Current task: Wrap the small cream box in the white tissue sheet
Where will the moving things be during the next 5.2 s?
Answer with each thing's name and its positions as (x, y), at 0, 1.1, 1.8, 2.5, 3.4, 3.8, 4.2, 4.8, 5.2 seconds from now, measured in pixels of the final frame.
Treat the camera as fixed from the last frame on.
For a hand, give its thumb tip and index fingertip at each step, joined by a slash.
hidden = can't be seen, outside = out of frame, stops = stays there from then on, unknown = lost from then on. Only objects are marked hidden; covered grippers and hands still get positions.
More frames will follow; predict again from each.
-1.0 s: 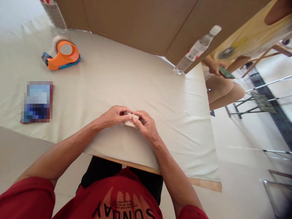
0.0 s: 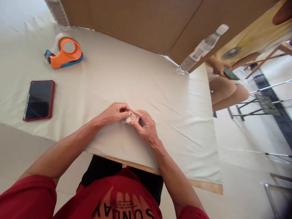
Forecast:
left hand: (133, 115)/(133, 114) (131, 115)/(133, 113) (129, 114)/(132, 108) (128, 111)/(130, 104) (132, 115)/(131, 111) (132, 115)/(130, 114) (132, 115)/(130, 114) (132, 115)/(134, 106) (132, 115)/(135, 106)
right hand: (131, 121)/(131, 112) (130, 122)/(131, 114) (133, 125)/(137, 107) (144, 117)/(146, 106) (138, 110)/(136, 107) (136, 109)/(136, 111) (137, 108)/(135, 111) (130, 120)/(131, 107) (134, 108)/(132, 112)

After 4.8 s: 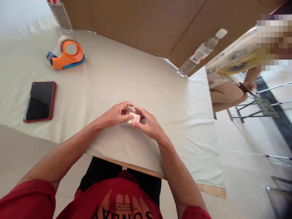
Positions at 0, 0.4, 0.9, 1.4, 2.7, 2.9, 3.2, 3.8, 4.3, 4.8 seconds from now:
white translucent tissue sheet: (134, 118) (134, 119) (133, 120) (132, 120) (134, 118) (134, 119) (136, 117) (138, 113) (140, 110) (141, 110)
left hand: (133, 117)/(135, 107) (133, 117)/(136, 108) (133, 117)/(136, 112) (134, 116)/(135, 114) (129, 112)/(127, 113) (132, 117)/(129, 113) (133, 120)/(132, 115) (132, 112)/(136, 108) (130, 105)/(130, 103) (127, 108)/(125, 109)
right hand: (132, 122)/(133, 108) (135, 110)/(133, 114) (135, 111)/(132, 116) (131, 123)/(130, 114) (141, 111)/(139, 106) (136, 112)/(134, 109) (137, 106)/(134, 105) (153, 93)/(154, 89) (151, 106)/(150, 108) (152, 106)/(151, 108)

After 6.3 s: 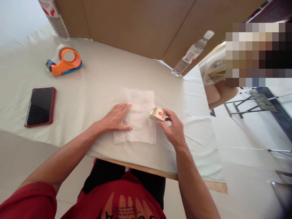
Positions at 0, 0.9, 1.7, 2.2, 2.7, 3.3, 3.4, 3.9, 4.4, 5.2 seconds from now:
small cream box: (158, 114) (171, 119) (171, 119) (134, 114) (134, 114) (134, 115) (134, 115) (135, 115) (136, 113) (137, 116)
white translucent tissue sheet: (137, 117) (133, 114) (133, 113) (133, 113) (133, 113) (133, 113) (133, 113) (134, 108) (134, 103) (134, 106)
left hand: (130, 129)/(132, 106) (124, 124)/(125, 104) (129, 126)/(133, 109) (125, 126)/(132, 105) (124, 125)/(132, 107) (120, 126)/(125, 115) (119, 134)/(125, 123) (126, 124)/(125, 125) (131, 114)/(130, 115) (132, 114)/(131, 117)
right hand: (156, 120)/(159, 110) (137, 116)/(140, 107) (167, 120)/(171, 111) (133, 120)/(129, 106) (136, 121)/(135, 109) (135, 121)/(133, 109) (135, 121)/(133, 109) (139, 121)/(136, 109) (139, 114)/(141, 116) (140, 115)/(142, 117)

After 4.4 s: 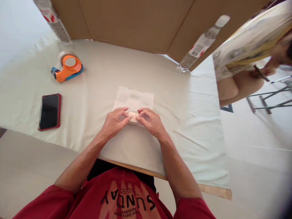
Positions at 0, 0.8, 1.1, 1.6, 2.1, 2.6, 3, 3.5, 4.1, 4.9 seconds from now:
white translucent tissue sheet: (134, 106) (134, 108) (134, 108) (134, 109) (134, 109) (134, 110) (133, 110) (133, 109) (136, 108) (141, 112)
left hand: (129, 117)/(129, 118) (131, 118)/(129, 120) (131, 117)/(130, 120) (131, 117)/(130, 120) (131, 117)/(130, 120) (121, 119)/(122, 115) (118, 118)/(113, 112) (119, 118)/(113, 115) (129, 116)/(124, 116) (132, 120)/(134, 121)
right hand: (137, 117)/(139, 119) (139, 118)/(141, 120) (139, 118)/(141, 120) (139, 118)/(141, 120) (142, 119)/(139, 118) (136, 122)/(130, 121) (135, 122)/(131, 120) (133, 121)/(130, 121) (132, 121)/(129, 120) (154, 124)/(156, 118)

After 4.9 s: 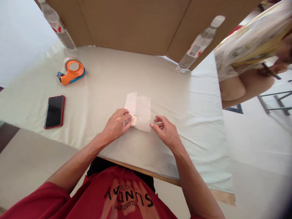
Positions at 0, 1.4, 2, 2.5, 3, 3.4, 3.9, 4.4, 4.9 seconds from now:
white translucent tissue sheet: (138, 112) (137, 111) (134, 110) (134, 109) (134, 113) (135, 113) (134, 112) (134, 111) (131, 120)
left hand: (128, 120)/(131, 120) (129, 124)/(136, 122) (130, 124)/(136, 111) (132, 122)/(132, 118) (132, 123)/(133, 119) (132, 123)/(136, 112) (133, 122)/(139, 119) (133, 121)/(136, 118) (132, 120)/(128, 108)
right hand: (150, 123)/(153, 118) (138, 117)/(143, 108) (134, 127)/(135, 110) (134, 127)/(131, 110) (142, 110)/(144, 105) (138, 106)/(140, 103) (137, 103)/(142, 104) (135, 105)/(136, 102) (136, 123)/(134, 122)

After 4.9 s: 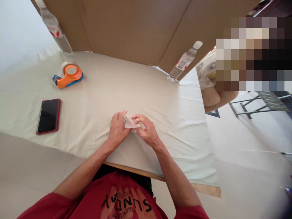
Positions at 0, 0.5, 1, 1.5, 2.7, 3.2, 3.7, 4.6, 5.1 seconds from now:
small cream box: (131, 126) (132, 130) (132, 126) (131, 121) (131, 121) stops
white translucent tissue sheet: (131, 123) (132, 128) (132, 125) (131, 117) stops
left hand: (131, 124)/(127, 112) (128, 129)/(129, 125) (129, 126)/(130, 120) (129, 114)/(129, 116) (129, 115)/(126, 104) (128, 115)/(126, 104) (129, 117)/(128, 105) (130, 116)/(130, 106) (130, 116)/(131, 107)
right hand: (136, 126)/(134, 126) (136, 132)/(132, 132) (137, 125)/(132, 124) (128, 119)/(135, 105) (138, 113)/(135, 109) (136, 111)/(135, 111) (131, 119)/(132, 109) (131, 117)/(130, 112) (133, 112)/(131, 114)

